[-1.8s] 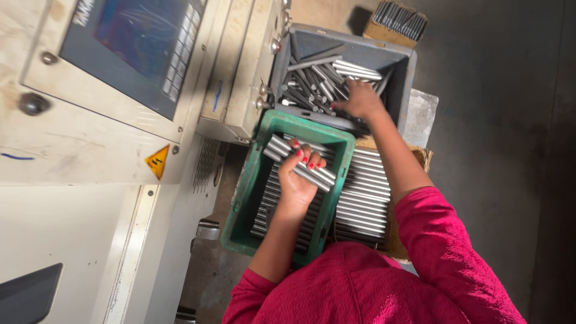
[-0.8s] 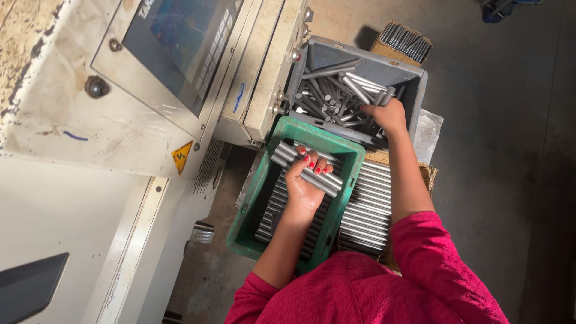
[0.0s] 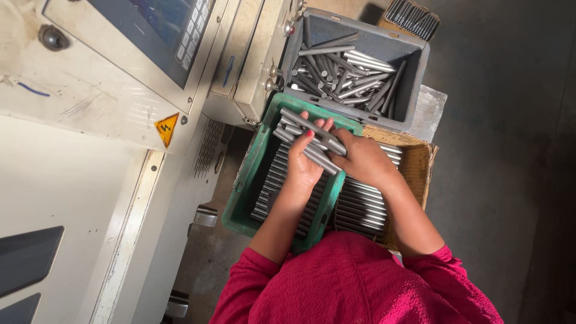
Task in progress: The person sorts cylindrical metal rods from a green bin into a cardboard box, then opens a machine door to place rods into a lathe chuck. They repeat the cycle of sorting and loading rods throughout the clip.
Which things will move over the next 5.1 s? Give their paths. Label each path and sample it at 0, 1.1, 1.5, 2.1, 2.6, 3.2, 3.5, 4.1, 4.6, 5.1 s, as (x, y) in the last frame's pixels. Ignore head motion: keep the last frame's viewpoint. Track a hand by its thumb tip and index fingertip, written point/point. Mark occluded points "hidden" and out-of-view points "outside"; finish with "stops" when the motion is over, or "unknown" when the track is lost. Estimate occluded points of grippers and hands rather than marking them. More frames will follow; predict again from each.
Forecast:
bundle of steel rods: (308, 148) (318, 150) (324, 146) (321, 147) (332, 160) (336, 165) (361, 189) (398, 188) (367, 221) (363, 221)
left hand: (311, 132)/(306, 110) (316, 133)/(329, 121) (315, 134)/(318, 115) (314, 137)/(314, 118) (350, 164)/(345, 138) (343, 157)/(345, 138) (378, 186)/(376, 168) (359, 161)/(357, 137) (345, 149)/(346, 130) (347, 150)/(350, 133)
right hand: (331, 158)/(335, 137) (326, 141)/(326, 120) (363, 138)/(360, 126) (388, 144)/(361, 128) (370, 151)/(353, 142) (377, 176)/(357, 161) (352, 206)/(352, 185) (393, 213)/(387, 197) (372, 235)/(366, 219) (363, 234)/(361, 216)

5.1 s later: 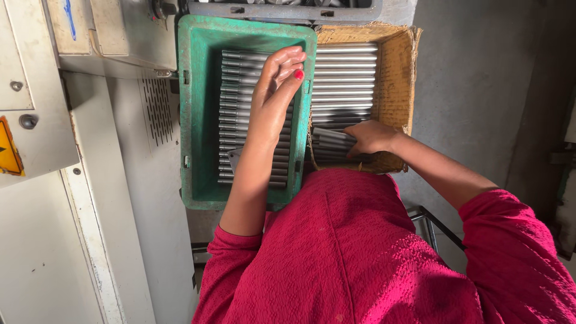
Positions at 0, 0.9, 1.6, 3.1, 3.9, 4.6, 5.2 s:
left hand: (300, 76)/(298, 52) (308, 81)/(309, 59) (306, 86)/(308, 66) (312, 86)/(314, 68) (315, 88)/(316, 69) (298, 67)/(298, 50) (303, 67)/(303, 50)
right hand: (346, 158)/(342, 138) (350, 123)/(350, 118) (373, 110)/(358, 110) (347, 163)/(341, 137) (343, 166)/(321, 128) outside outside

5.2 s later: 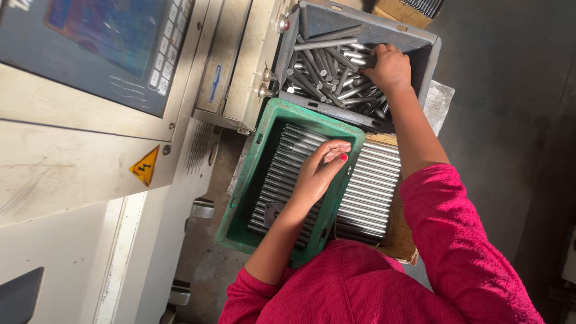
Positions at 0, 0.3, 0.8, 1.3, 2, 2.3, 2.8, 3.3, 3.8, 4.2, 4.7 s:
handful of steel rods: (371, 59) (378, 63) (409, 107) (360, 216) (351, 239) (353, 243) (356, 244) (354, 227) (357, 244) stops
left hand: (344, 158)/(347, 146) (341, 155)/(344, 143) (343, 155)/(346, 145) (339, 165)/(344, 153) (338, 170)/(342, 158) (343, 171)/(346, 160) (345, 170)/(348, 158) stops
right hand: (360, 72)/(372, 51) (362, 69)/(373, 62) (397, 98)/(397, 95) (367, 230)/(366, 213) (345, 247)/(338, 231) (353, 251)/(349, 240) (372, 258)/(366, 240) (359, 242)/(355, 227) (367, 250)/(361, 239) (362, 241)/(349, 233) (381, 243)/(383, 239)

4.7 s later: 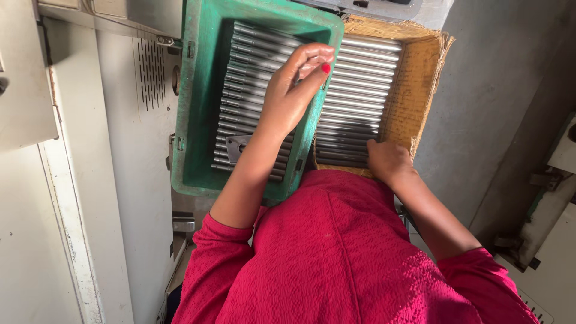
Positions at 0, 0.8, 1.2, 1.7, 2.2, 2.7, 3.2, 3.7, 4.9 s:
few steel rods: hidden hidden hidden outside outside (396, 52) (345, 135) (346, 125) (346, 136)
left hand: (327, 72)/(329, 53) (328, 65)/(331, 45) (328, 55)/(331, 40) (315, 52)/(322, 30) (329, 50)/(333, 30) (316, 50)/(319, 34) (317, 58)/(321, 39) (320, 60)/(324, 43) (326, 70)/(330, 53)
right hand: (372, 155)/(375, 151) outside outside outside outside (419, 86)/(411, 58) (356, 150)/(351, 128) (368, 126)/(361, 117) (368, 143)/(379, 122)

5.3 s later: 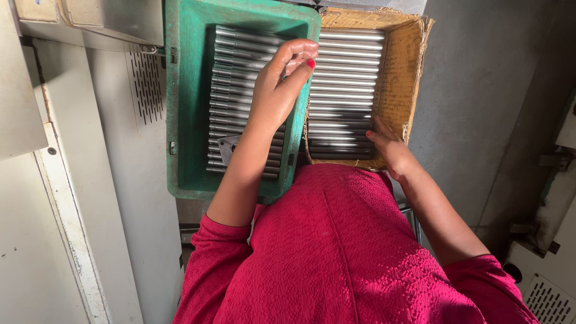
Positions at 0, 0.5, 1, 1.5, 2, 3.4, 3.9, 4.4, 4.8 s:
bundle of steel rods: hidden hidden hidden outside outside (257, 53) (232, 53) (224, 50) (230, 50)
left hand: (312, 67)/(314, 48) (312, 69)/(314, 49) (306, 57)/(306, 38) (293, 44)/(298, 26) (278, 36)/(287, 18) (240, 26)/(259, 21) (219, 36)/outside (203, 30)/outside (215, 27)/outside
right hand: (366, 132)/(372, 115) (364, 144)/(373, 128) outside outside outside (328, 39)/(304, 45) (297, 17)/outside outside outside

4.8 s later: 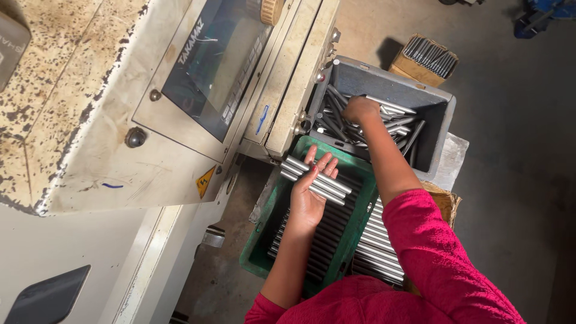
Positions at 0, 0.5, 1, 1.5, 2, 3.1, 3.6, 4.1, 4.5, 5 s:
bundle of steel rods: (316, 180) (318, 180) (319, 181) (324, 184) (330, 186) (342, 192) (351, 189) (361, 193) (373, 211) (399, 250)
handful of steel rods: (357, 117) (359, 111) (408, 96) (442, 144) (443, 151) (359, 170) hidden hidden hidden hidden
left hand: (315, 166)/(315, 147) (316, 165)/(317, 147) (319, 167)/(320, 148) (329, 171)/(328, 152) (331, 173)/(333, 151) (346, 177)/(358, 163) (339, 176)/(357, 164) (355, 194)/(375, 172) (365, 202)/(392, 189) (400, 230)/(420, 233)
right hand: (342, 112)/(351, 105) (343, 116)/(352, 113) (413, 123)/(407, 114) (466, 153)/(467, 152) (436, 170)/(451, 169) (361, 186)/(371, 184) (407, 195)/(392, 176) (415, 192)/(397, 174) (412, 211)/(383, 210) (406, 271)/(384, 249)

